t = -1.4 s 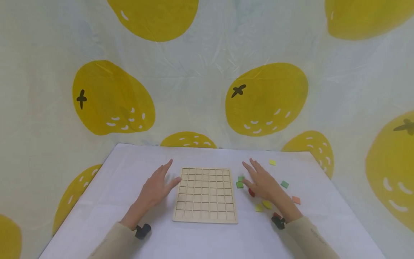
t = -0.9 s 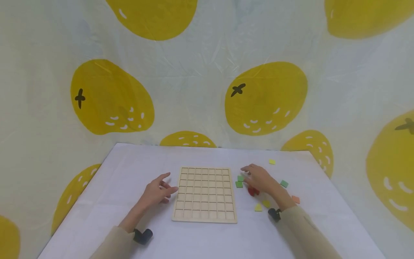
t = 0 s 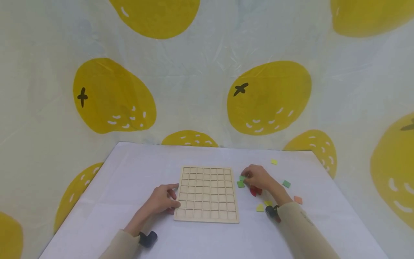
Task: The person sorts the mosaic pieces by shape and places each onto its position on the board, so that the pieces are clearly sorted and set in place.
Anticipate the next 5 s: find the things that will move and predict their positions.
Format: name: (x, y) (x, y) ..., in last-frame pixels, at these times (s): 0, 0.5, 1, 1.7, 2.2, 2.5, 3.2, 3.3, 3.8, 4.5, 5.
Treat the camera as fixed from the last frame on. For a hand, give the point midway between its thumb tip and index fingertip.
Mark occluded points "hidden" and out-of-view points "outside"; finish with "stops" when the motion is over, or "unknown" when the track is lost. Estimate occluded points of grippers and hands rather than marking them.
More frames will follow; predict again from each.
light green square tile: (243, 178) (242, 178) (242, 176) (226, 172) (213, 172) (207, 172) (195, 175) (194, 176) (190, 179) (186, 181) (185, 181)
right hand: (247, 179) (247, 179) (246, 176) (230, 174) (217, 173) (211, 174) (199, 177) (198, 178) (193, 181) (191, 183) (189, 183)

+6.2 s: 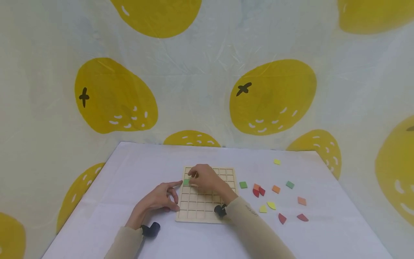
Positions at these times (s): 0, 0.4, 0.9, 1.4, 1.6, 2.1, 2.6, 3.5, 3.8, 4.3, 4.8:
yellow square tile: (277, 162) (277, 162) (277, 162) (277, 162) (277, 162) (277, 162) (277, 162) (272, 164) (266, 163) (256, 163) (244, 165)
right hand: (192, 179) (212, 171) (248, 161) (275, 156) (280, 158) (283, 164) (283, 165) (277, 165) (271, 165) (261, 165) (249, 167)

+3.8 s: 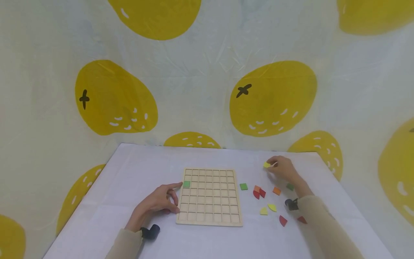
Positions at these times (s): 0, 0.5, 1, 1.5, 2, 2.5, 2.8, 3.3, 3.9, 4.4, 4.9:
yellow square tile: (267, 165) (256, 165) (244, 167) (230, 170) (217, 177) (209, 178) (205, 180) (202, 182) (200, 184) (198, 185) (195, 184)
right hand: (271, 167) (262, 167) (250, 169) (235, 172) (223, 179) (214, 180) (210, 182) (206, 183) (204, 185) (203, 185) (201, 185)

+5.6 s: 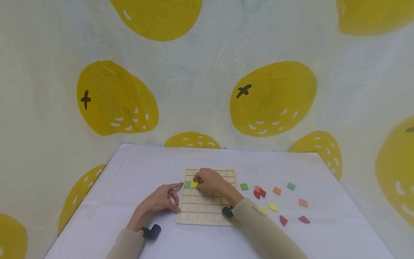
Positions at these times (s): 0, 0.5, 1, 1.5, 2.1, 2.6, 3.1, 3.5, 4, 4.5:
right hand: (199, 185) (199, 185) (199, 185) (200, 184) (210, 180) (223, 180) (237, 179) (248, 181) (251, 186) (250, 188)

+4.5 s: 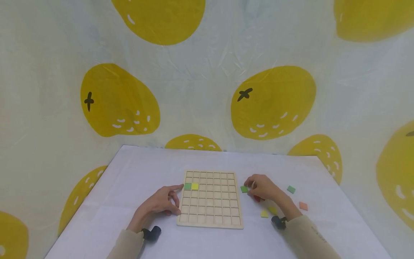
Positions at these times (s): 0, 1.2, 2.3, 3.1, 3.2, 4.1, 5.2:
green square tile: (245, 189) (244, 185) (227, 181) (216, 184) (215, 184) (208, 185) (207, 186)
right hand: (250, 191) (249, 186) (233, 183) (222, 185) (221, 185) (213, 187) (213, 187)

